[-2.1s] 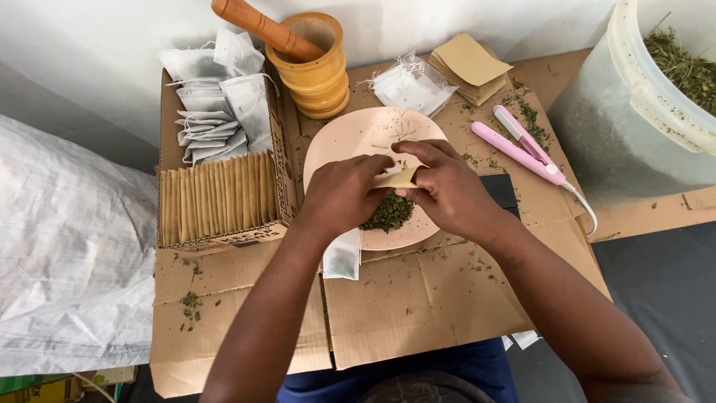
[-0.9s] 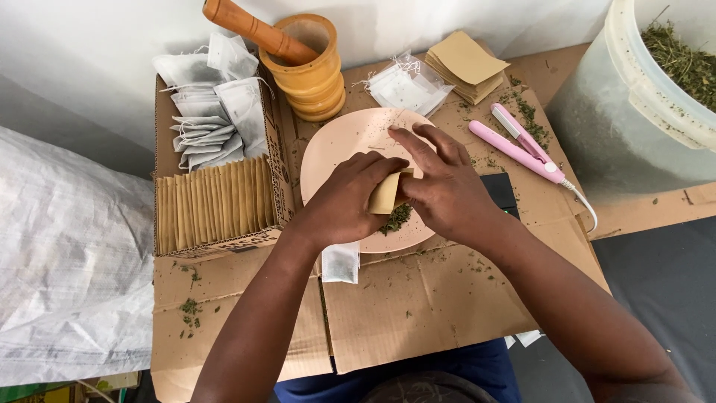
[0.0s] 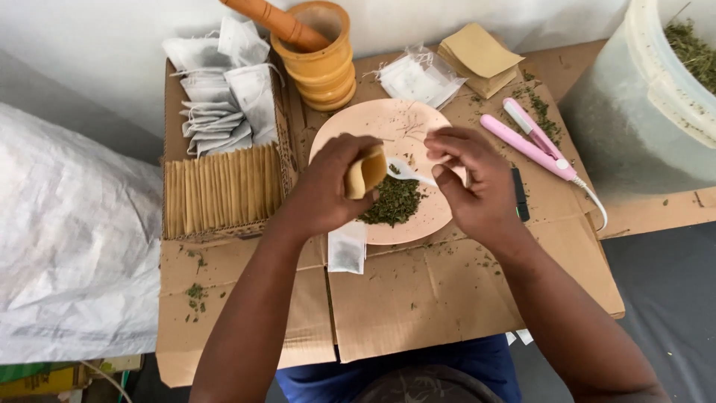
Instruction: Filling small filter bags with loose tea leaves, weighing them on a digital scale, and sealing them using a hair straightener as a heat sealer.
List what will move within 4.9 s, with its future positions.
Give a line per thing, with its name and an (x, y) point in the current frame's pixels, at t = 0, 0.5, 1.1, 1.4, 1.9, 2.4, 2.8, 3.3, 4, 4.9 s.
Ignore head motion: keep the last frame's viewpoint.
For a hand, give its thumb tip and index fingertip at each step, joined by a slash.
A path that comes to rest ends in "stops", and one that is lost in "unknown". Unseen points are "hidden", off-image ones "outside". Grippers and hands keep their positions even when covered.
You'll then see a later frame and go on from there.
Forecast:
brown kraft paper pouch: (366, 174) (350, 176) (347, 178) (345, 173) (381, 179) (387, 180) (389, 179) stops
filled white tea filter bag: (347, 246) (347, 246) (342, 251) (358, 230) (435, 170) (429, 165) (426, 165) (418, 168) (417, 172) (412, 174)
left hand: (376, 200)/(379, 146) (364, 198)/(364, 142) (356, 203)/(358, 147) (356, 192)/(351, 138) (383, 197)/(379, 146) (389, 198)/(381, 145) stops
right hand: (430, 175)/(418, 151) (345, 238)/(352, 215) (349, 233)/(354, 214) (371, 233)/(367, 231) (449, 159)/(458, 161) (441, 153)/(450, 156) (438, 153)/(446, 159) (425, 163)/(430, 165) (420, 182)/(426, 178) (421, 173)/(427, 171)

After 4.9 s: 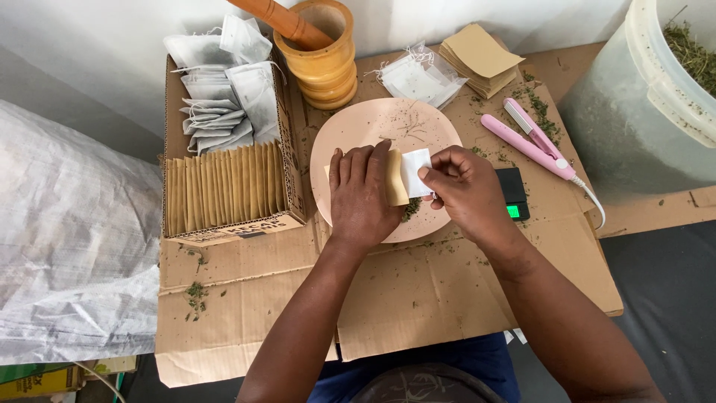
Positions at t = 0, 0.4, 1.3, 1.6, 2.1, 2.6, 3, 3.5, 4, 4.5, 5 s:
brown kraft paper pouch: (395, 178) (397, 178) (400, 180) (402, 182) (401, 188) (399, 173) (375, 175) (370, 177) (377, 183) (368, 180) (377, 183)
filled white tea filter bag: (415, 172) (415, 171) (414, 174) (415, 172) (415, 203) hidden hidden hidden hidden hidden hidden
left hand: (394, 201)/(385, 142) (395, 201)/(388, 142) (402, 195)/(392, 144) (402, 201)/(397, 146) (409, 218)/(416, 161) (388, 192)/(376, 137) (344, 156)/(341, 131) (330, 159)/(341, 136) (334, 158)/(354, 136) (317, 162)/(338, 142) (331, 161)/(352, 141)
right hand: (423, 172)/(429, 170) (416, 172)/(424, 172) (412, 181)/(421, 179) (409, 179)/(421, 176) (431, 197)/(409, 188) (429, 183)/(431, 184) (395, 193)/(400, 198) (395, 212)/(402, 206) (400, 211)/(400, 198) (400, 217)/(391, 206) (396, 226)/(393, 215)

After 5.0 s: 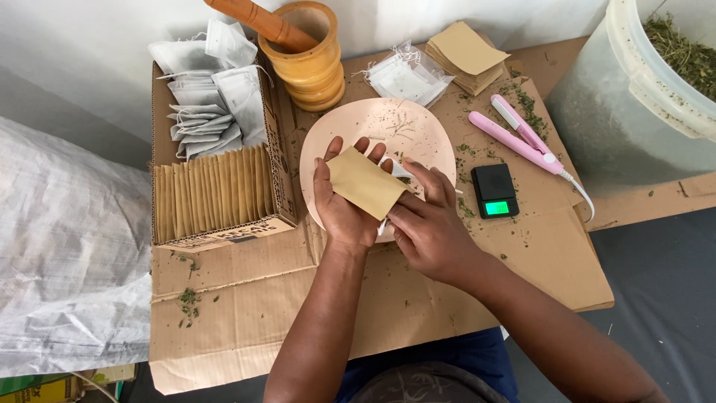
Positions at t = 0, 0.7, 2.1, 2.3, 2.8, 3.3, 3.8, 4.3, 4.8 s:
left hand: (319, 161)/(339, 141) (334, 160)/(348, 138) (317, 162)/(349, 137) (319, 161)/(350, 136) (318, 162)/(349, 136) (318, 163)/(351, 135) (290, 167)/(324, 137) (290, 173)/(325, 144) (308, 181)/(339, 152)
right hand: (384, 224)/(382, 213) (394, 225)/(390, 216) (394, 223)/(387, 213) (396, 214)/(384, 206) (395, 215)/(385, 208) (395, 217)/(386, 211) (403, 220)/(390, 203) (389, 197)/(382, 186) (400, 190)/(382, 157)

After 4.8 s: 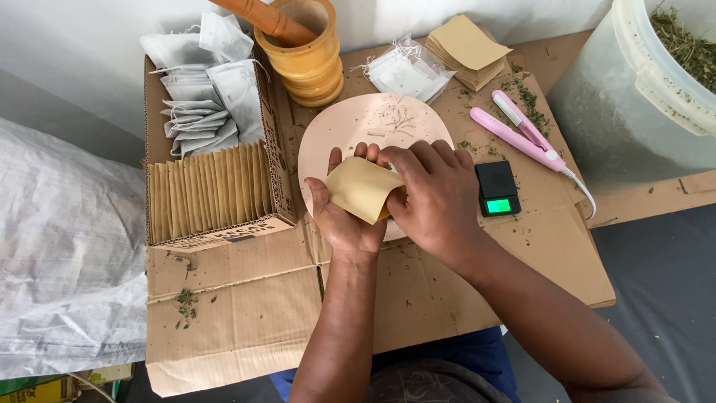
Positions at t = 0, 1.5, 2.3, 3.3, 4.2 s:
brown kraft paper pouch: (362, 188) (356, 180) (374, 159) (373, 197) (362, 194)
pink mini hair straightener: (520, 133) (520, 133) (520, 133) (520, 133) (507, 120)
left hand: (306, 178)/(338, 148) (309, 174)/(322, 147) (353, 199)/(322, 166) (352, 183)/(355, 189) (349, 179)/(353, 181)
right hand: (401, 187)/(383, 154) (400, 199)/(392, 185) (413, 144)/(412, 129) (382, 176)/(390, 151) (494, 133)/(489, 109)

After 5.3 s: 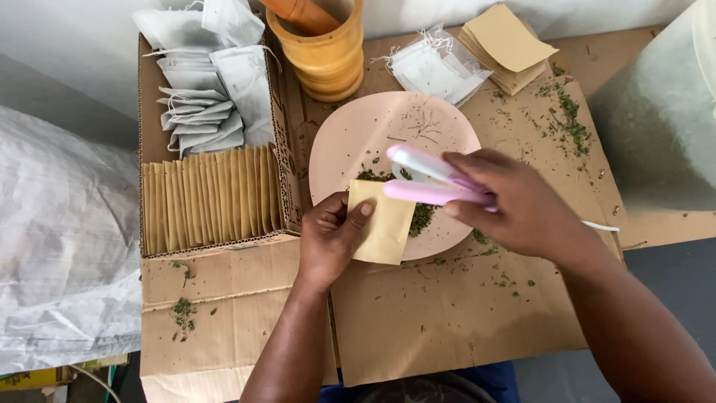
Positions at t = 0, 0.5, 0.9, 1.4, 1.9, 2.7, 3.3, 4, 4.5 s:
pink mini hair straightener: (442, 182) (407, 196) (404, 196) stops
left hand: (371, 205)/(366, 223) (372, 211)/(372, 210) (370, 211)/(373, 210) (372, 210)/(374, 207) (371, 212)/(374, 208) (389, 220)/(382, 210) stops
right hand: (450, 207)/(442, 155) (413, 210)/(406, 179) (410, 207)/(404, 180) (410, 207)/(404, 180) (411, 205)/(404, 178) (417, 197)/(409, 171) stops

